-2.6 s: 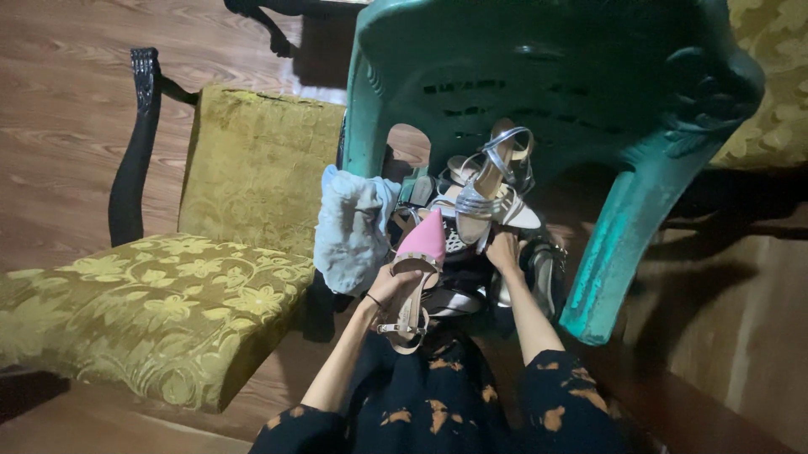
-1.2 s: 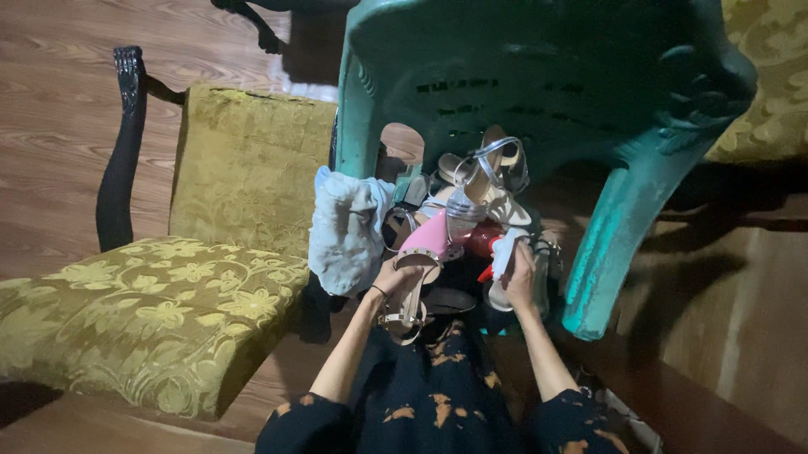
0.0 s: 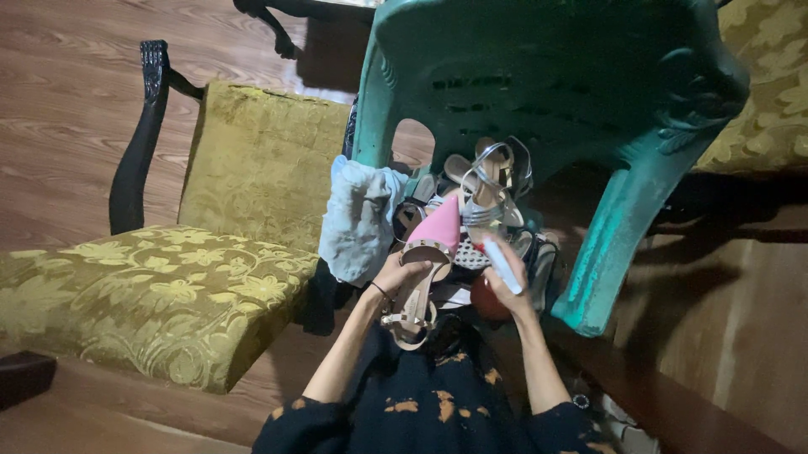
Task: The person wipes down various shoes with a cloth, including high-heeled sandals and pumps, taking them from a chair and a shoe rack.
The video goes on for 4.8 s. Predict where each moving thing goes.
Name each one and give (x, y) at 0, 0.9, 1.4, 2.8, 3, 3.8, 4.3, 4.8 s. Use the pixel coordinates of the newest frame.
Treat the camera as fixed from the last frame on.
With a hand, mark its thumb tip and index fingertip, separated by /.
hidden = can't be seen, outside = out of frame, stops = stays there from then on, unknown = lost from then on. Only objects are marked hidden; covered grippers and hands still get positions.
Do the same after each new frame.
pink studded high-heeled shoe: (427, 250) (424, 250) (424, 251) (299, 353) (289, 350) (304, 328) (307, 321) (307, 306)
red spray bottle with white trigger head: (495, 284) (487, 275) (490, 279) (316, 300) (326, 302) (312, 260) (317, 251) (301, 262)
light blue cloth: (360, 221) (360, 221) (360, 221) (360, 221) (360, 221) (360, 221) (360, 221) (348, 200)
left hand: (426, 263)/(427, 259) (422, 263)/(421, 250) (421, 264)/(419, 251) (301, 374)/(307, 367) (293, 370)/(302, 367) (304, 347)/(317, 352) (309, 338)/(324, 344) (310, 324)/(317, 316)
right hand: (493, 268)/(496, 235) (463, 265)/(457, 239) (466, 267)/(460, 240) (296, 294)/(296, 272) (307, 299)/(312, 271) (298, 266)/(302, 236) (308, 255)/(312, 231) (365, 226)/(385, 201)

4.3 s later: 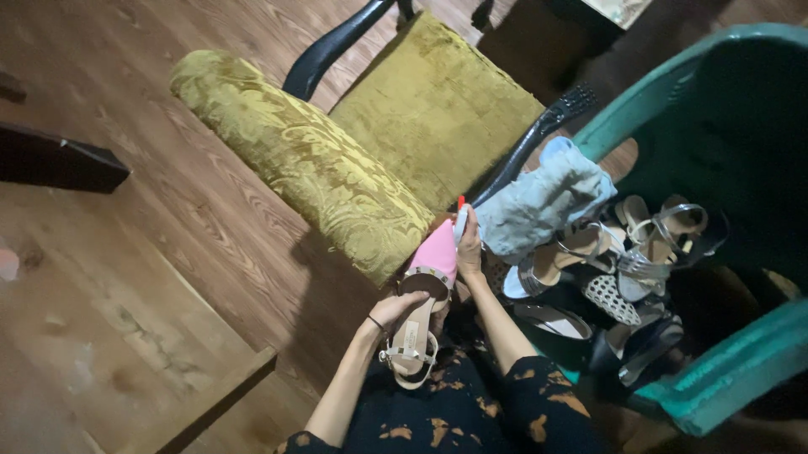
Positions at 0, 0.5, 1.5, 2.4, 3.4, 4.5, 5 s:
pink studded high-heeled shoe: (427, 277) (436, 266) (453, 296) (457, 306) (453, 301) (482, 270) (519, 253)
red spray bottle with white trigger head: (457, 223) (436, 222) stops
light blue cloth: (543, 199) (527, 196) (534, 248) (526, 352) (549, 308) (562, 292) (591, 286)
left hand: (425, 294)/(428, 306) (435, 282)/(437, 279) (456, 323)/(462, 307) (436, 334)/(453, 326) (432, 328)/(446, 294) (459, 295)/(458, 262) (500, 284)/(507, 248)
right hand: (449, 222)/(470, 204) (510, 225)/(545, 215) (492, 289)/(534, 271) (488, 316)/(521, 309) (511, 320)/(520, 292) (545, 283)/(558, 254) (557, 297)/(556, 262)

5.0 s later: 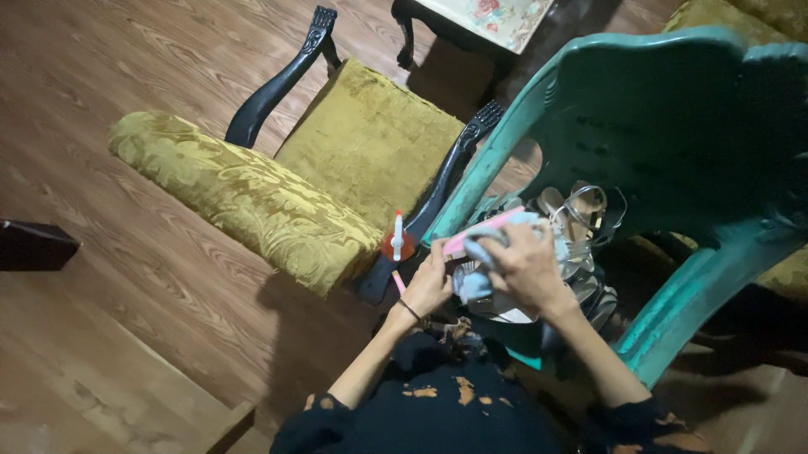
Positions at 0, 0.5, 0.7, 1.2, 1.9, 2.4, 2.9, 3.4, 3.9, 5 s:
pink studded high-heeled shoe: (457, 245) (461, 238) (466, 249) (459, 232) (461, 242) (455, 240) (436, 208) (456, 204) (455, 205) (444, 209)
light blue cloth: (500, 250) (515, 242) (532, 227) (508, 243) (550, 206) (548, 182) (493, 230) (493, 232) (472, 244) (476, 241)
left hand: (446, 276)/(446, 242) (451, 264)/(450, 232) (455, 273)/(460, 238) (453, 263)/(448, 232) (448, 266)/(450, 238) (442, 265)/(453, 258) (420, 210)/(456, 231) (425, 205)/(448, 204) (431, 208)/(461, 213) (419, 213)/(424, 198)
right hand: (492, 274)/(483, 244) (495, 263)/(484, 241) (499, 249)/(491, 226) (482, 273)/(475, 246) (520, 232)/(527, 214) (522, 214)/(527, 193) (489, 244)/(492, 220) (462, 249)/(459, 227) (466, 248)/(473, 221) (464, 269)/(440, 249)

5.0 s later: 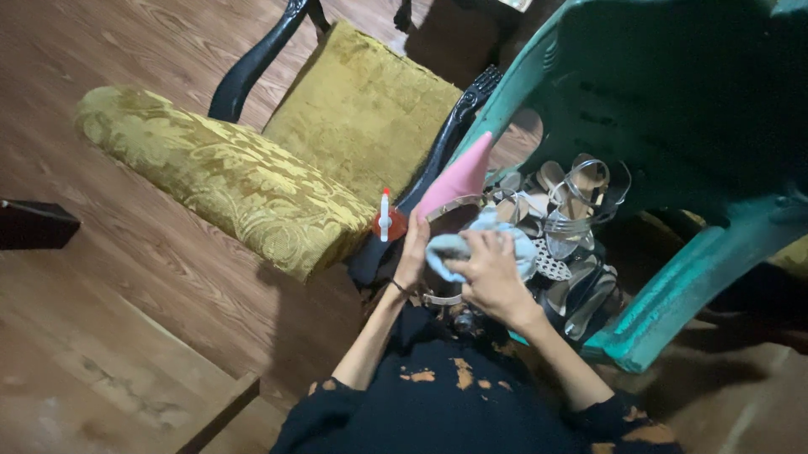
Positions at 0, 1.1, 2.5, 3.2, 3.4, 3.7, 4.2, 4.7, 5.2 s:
pink studded high-heeled shoe: (449, 212) (434, 224) (478, 247) (445, 239) (451, 229) (448, 231) (457, 231) (470, 252) (442, 236)
light blue cloth: (482, 248) (520, 256) (551, 215) (504, 217) (528, 200) (504, 229) (526, 222) (562, 187) (496, 214)
left hand: (423, 218)/(429, 198) (431, 238)/(454, 239) (463, 275)/(468, 242) (444, 266)/(440, 226) (438, 265)/(428, 222) (435, 265)/(431, 220) (431, 262)/(433, 220) (444, 269)/(452, 236) (441, 249)/(445, 226)
right hand: (469, 277)/(444, 256) (540, 272)/(541, 247) (533, 228)/(549, 211) (474, 256)/(478, 238) (502, 213)/(512, 199) (465, 259)/(468, 244) (483, 250)/(503, 234) (573, 200)/(577, 173) (493, 217)/(497, 195)

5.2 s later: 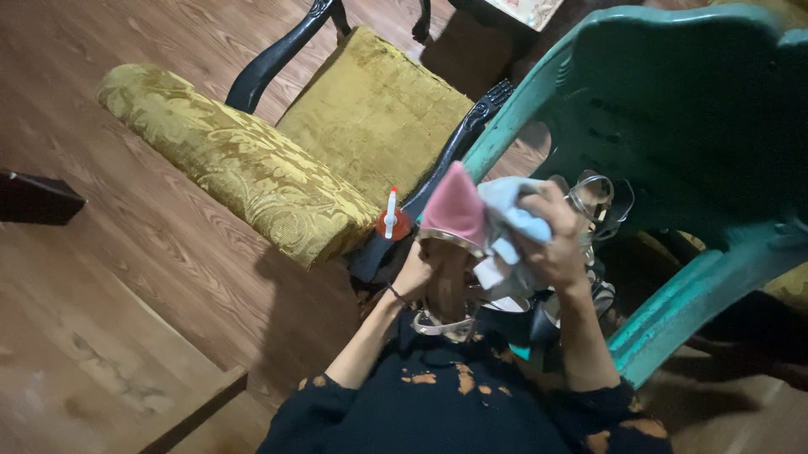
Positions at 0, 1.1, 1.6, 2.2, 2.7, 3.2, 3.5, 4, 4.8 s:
pink studded high-heeled shoe: (451, 240) (395, 231) (403, 230) (424, 231) (428, 235) (426, 234) (430, 231) (447, 234) (435, 229)
light blue cloth: (511, 221) (478, 279) (478, 283) (501, 272) (537, 253) (516, 245) (532, 260) (510, 254) (484, 273)
left hand: (449, 253)/(455, 230) (403, 223)/(407, 223) (421, 220)/(424, 225) (434, 220)/(441, 213) (441, 227)/(447, 227) (433, 225)/(444, 227) (429, 217)/(447, 222) (444, 219)/(460, 232) (445, 231)/(453, 231)
right hand: (508, 223)/(514, 202) (471, 288)/(477, 250) (454, 286)/(460, 258) (486, 286)/(513, 279) (517, 269)/(546, 260) (543, 266)/(553, 255) (621, 267)/(596, 247) (532, 261)/(524, 272) (492, 297)/(488, 237)

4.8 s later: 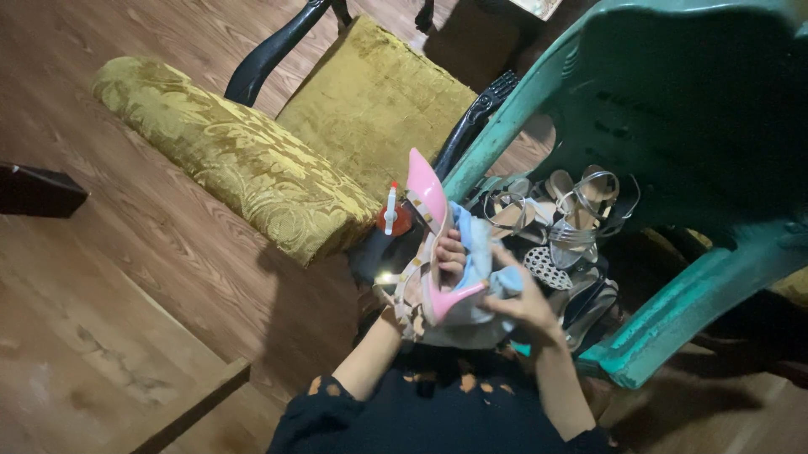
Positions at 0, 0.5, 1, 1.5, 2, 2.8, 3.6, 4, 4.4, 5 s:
pink studded high-heeled shoe: (431, 231) (415, 226) (401, 236) (382, 249) (384, 261) (385, 254) (411, 257) (393, 263) (367, 298) (365, 298)
red spray bottle with white trigger head: (393, 217) (393, 217) (393, 217) (393, 217) (392, 173) (366, 129) (438, 240) (391, 212) (323, 194) (346, 203)
light blue cloth: (480, 277) (473, 251) (467, 226) (431, 249) (426, 251) (433, 244) (441, 226) (436, 242) (398, 266) (401, 263)
left hand: (441, 232)/(449, 233) (408, 218)/(431, 234) (402, 220)/(421, 214) (385, 254)/(389, 246) (388, 266)/(384, 254) (389, 255)/(392, 248) (406, 252)/(406, 233) (390, 254)/(406, 248) (360, 285)/(378, 276) (360, 283)/(379, 276)
right hand: (487, 302)/(485, 240) (491, 243)/(498, 227) (457, 217)/(461, 210) (434, 185)/(433, 185) (413, 218)/(423, 174) (476, 179)/(477, 126) (467, 258)/(453, 234) (477, 246)/(458, 209) (424, 197)/(427, 161) (393, 209)/(399, 174)

